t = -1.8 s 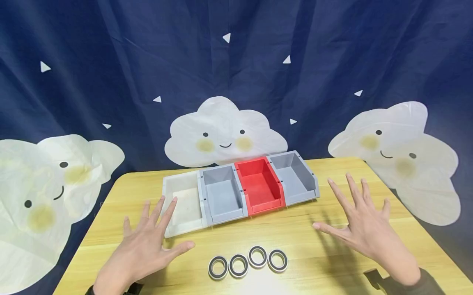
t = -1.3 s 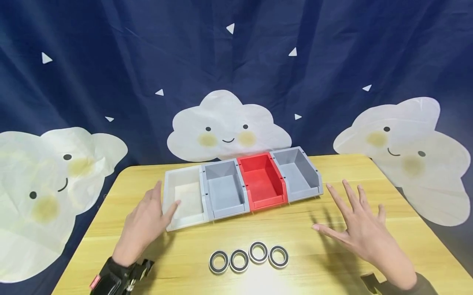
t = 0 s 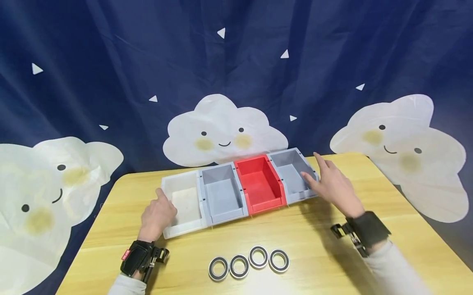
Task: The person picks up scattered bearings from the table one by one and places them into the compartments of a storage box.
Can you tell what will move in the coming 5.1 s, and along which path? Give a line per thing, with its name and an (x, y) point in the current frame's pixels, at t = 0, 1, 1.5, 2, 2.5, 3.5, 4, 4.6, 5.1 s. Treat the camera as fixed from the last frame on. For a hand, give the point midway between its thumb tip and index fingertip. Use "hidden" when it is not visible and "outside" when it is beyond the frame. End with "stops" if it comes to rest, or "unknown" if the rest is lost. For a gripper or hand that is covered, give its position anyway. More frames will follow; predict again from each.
four-compartment white, gray and red storage box: (241, 191) (243, 192) (246, 198) (248, 202) stops
black and silver ball bearing: (279, 261) (279, 261) (279, 261) (279, 261) (279, 261) (279, 258) (279, 258) (282, 252) (299, 215)
right hand: (311, 165) (311, 174) (319, 183) (324, 189) (325, 191) (271, 257) (271, 261) (275, 252) (290, 217)

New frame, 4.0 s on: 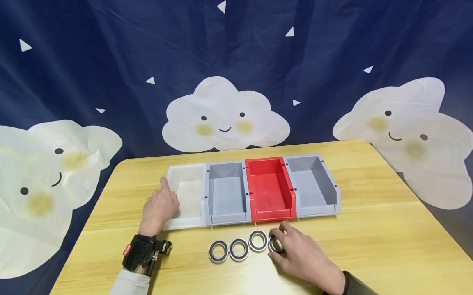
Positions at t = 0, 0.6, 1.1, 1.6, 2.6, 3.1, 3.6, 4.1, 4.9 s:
black and silver ball bearing: (278, 244) (282, 239) (300, 203) (313, 165) (305, 171) (302, 176) (300, 178) stops
right hand: (271, 247) (274, 239) (291, 204) (303, 167) (300, 172) (299, 176) (299, 177) (298, 180) (319, 158)

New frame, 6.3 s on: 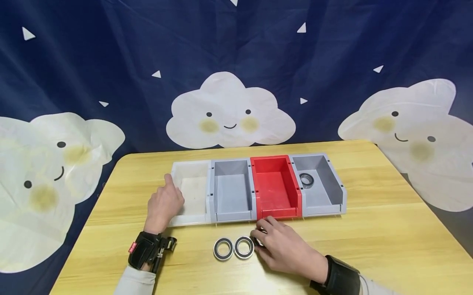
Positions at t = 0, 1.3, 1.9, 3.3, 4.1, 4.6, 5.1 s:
black and silver ball bearing: (262, 238) (272, 200) (271, 166) (265, 181) stops
right hand: (254, 245) (265, 204) (270, 173) (266, 188) (263, 189) (282, 167) (322, 160)

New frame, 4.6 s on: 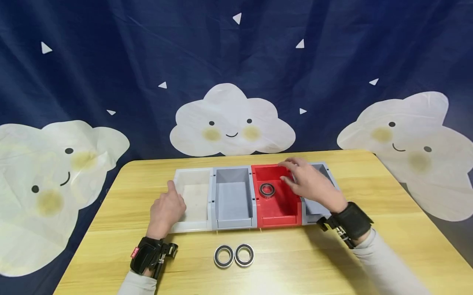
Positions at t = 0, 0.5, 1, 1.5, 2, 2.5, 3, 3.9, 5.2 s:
black and silver ball bearing: (244, 255) (244, 255) (244, 255) (244, 255) (244, 255) (244, 255) (245, 252) (249, 248) (236, 205)
left hand: (174, 192) (174, 191) (174, 192) (175, 190) (199, 183) (254, 230) (253, 259) (253, 261) (244, 207)
right hand: (282, 174) (321, 168) (327, 184) (327, 181) (328, 180) (328, 181) stops

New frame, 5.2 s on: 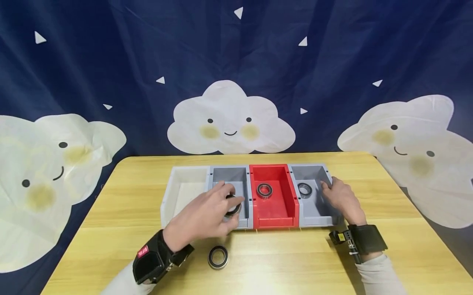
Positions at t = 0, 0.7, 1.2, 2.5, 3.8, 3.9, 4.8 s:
black and silver ball bearing: (232, 206) (234, 169) (234, 172) (239, 185) (230, 192) stops
left hand: (240, 208) (239, 173) (240, 177) (241, 190) (229, 190) (229, 192) (225, 264)

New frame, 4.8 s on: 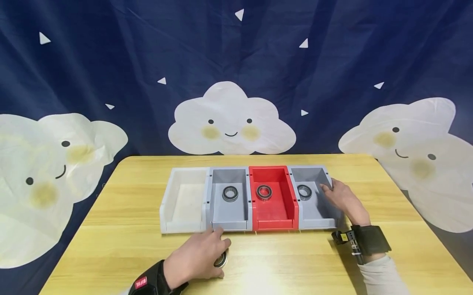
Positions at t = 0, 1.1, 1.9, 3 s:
black and silver ball bearing: (219, 257) (202, 207) (194, 172) (196, 190)
left hand: (223, 264) (205, 213) (196, 176) (193, 195)

